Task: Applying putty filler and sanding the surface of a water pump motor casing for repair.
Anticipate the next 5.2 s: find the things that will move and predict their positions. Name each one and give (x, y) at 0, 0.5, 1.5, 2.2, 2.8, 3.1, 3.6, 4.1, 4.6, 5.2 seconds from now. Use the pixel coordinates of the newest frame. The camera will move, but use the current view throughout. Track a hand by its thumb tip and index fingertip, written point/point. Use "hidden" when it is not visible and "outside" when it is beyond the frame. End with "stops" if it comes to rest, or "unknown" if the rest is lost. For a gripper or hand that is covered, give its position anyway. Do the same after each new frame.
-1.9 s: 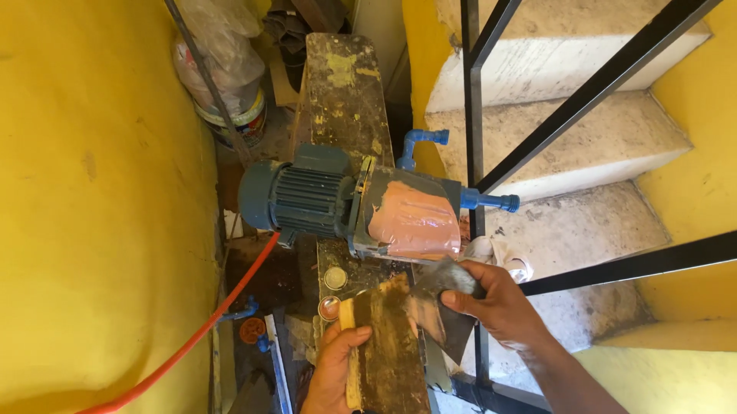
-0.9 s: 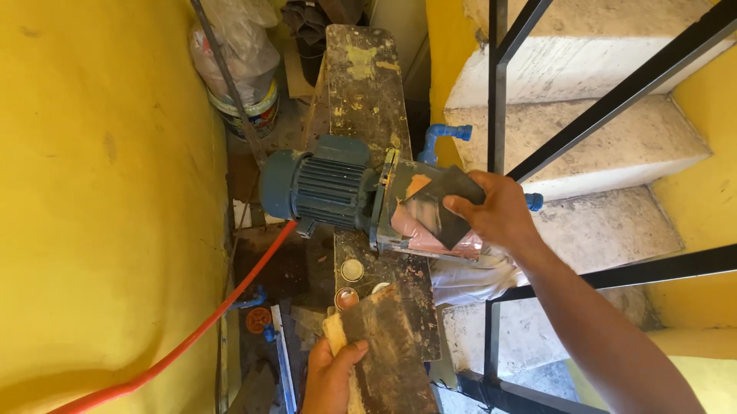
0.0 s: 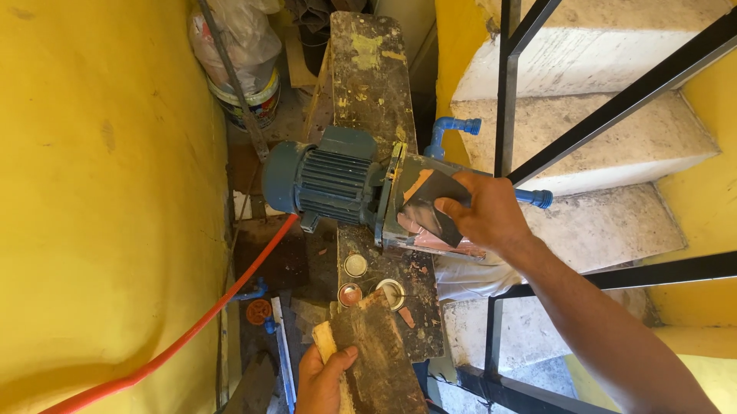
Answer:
wide putty scraper with wooden grip: (368, 358) (367, 358) (365, 360) (368, 359) (374, 358) (376, 352) (388, 337) (370, 326) stops
dark flat metal putty spreader: (435, 206) (433, 209) (437, 200) (439, 197) (453, 191) (448, 196) (443, 299) (470, 232) (446, 197) (435, 198)
left hand: (349, 350)/(354, 336) (348, 351)/(350, 337) (344, 354)/(348, 341) (348, 355)/(351, 340) (356, 352)/(358, 340) (357, 356)/(361, 339) (368, 324)/(376, 311) (344, 316)/(357, 301) (344, 321)/(353, 312) (347, 322)/(356, 311)
right hand: (438, 204)/(446, 192) (436, 207)/(442, 193) (440, 194)/(449, 184) (447, 191)/(453, 181) (459, 184)/(468, 174) (455, 192)/(464, 181) (452, 286)/(442, 269) (471, 233)/(473, 221) (452, 193)/(462, 180) (441, 196)/(448, 182)

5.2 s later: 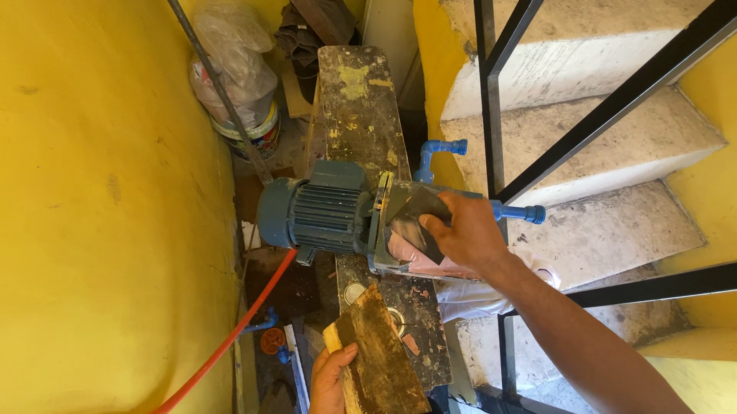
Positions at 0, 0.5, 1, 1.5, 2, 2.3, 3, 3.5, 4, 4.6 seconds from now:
wide putty scraper with wooden grip: (373, 353) (375, 354) (404, 359) (352, 342) (340, 362) (345, 363) (349, 363) (397, 350) (386, 353) (413, 347)
dark flat metal putty spreader: (420, 221) (447, 194) (446, 307) (503, 205) (459, 197) (460, 200) (486, 210) (459, 276) (472, 337) (480, 361)
left hand: (349, 348)/(358, 335) (350, 348)/(358, 335) (382, 339)/(391, 320) (332, 339)/(343, 321) (321, 364)/(330, 347) (327, 366)/(335, 345) (331, 366)/(338, 347) (368, 344)/(375, 325) (374, 340)/(387, 320) (409, 366)/(407, 331)
right hand: (425, 218)/(432, 203) (453, 183)/(464, 174) (455, 287)/(444, 271) (515, 217)/(520, 197) (466, 208)/(455, 185) (481, 219)/(458, 192) (493, 227)/(483, 211) (480, 275)/(465, 250) (484, 336)/(473, 307) (502, 372)/(487, 344)

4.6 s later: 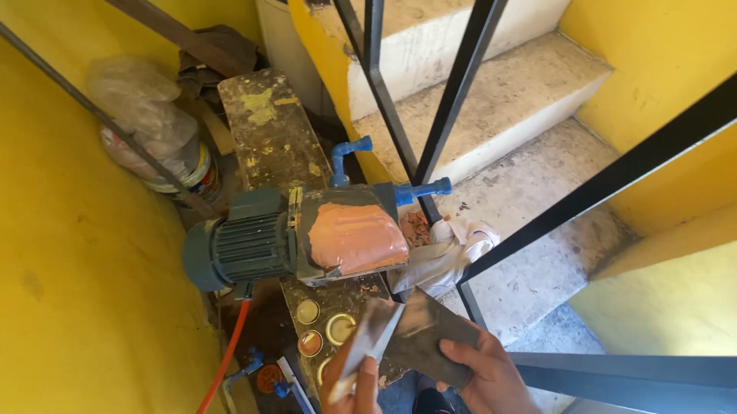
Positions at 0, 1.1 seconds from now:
wide putty scraper with wooden grip: (366, 343) (382, 358)
dark flat metal putty spreader: (428, 337) (401, 314)
right hand: (447, 342)/(435, 320) (424, 334)/(399, 323)

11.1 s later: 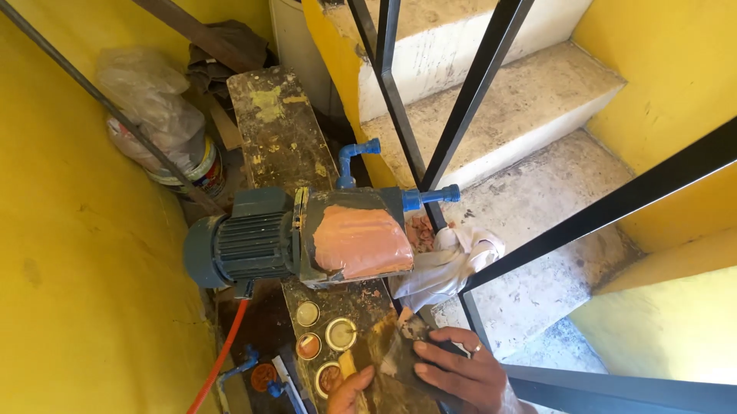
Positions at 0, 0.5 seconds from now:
wide putty scraper with wooden grip: (382, 377) (366, 375)
dark flat metal putty spreader: (415, 355) (456, 343)
left hand: (366, 372)/(380, 350) (346, 378)/(356, 345)
right hand: (434, 389)/(425, 364) (474, 356)/(466, 336)

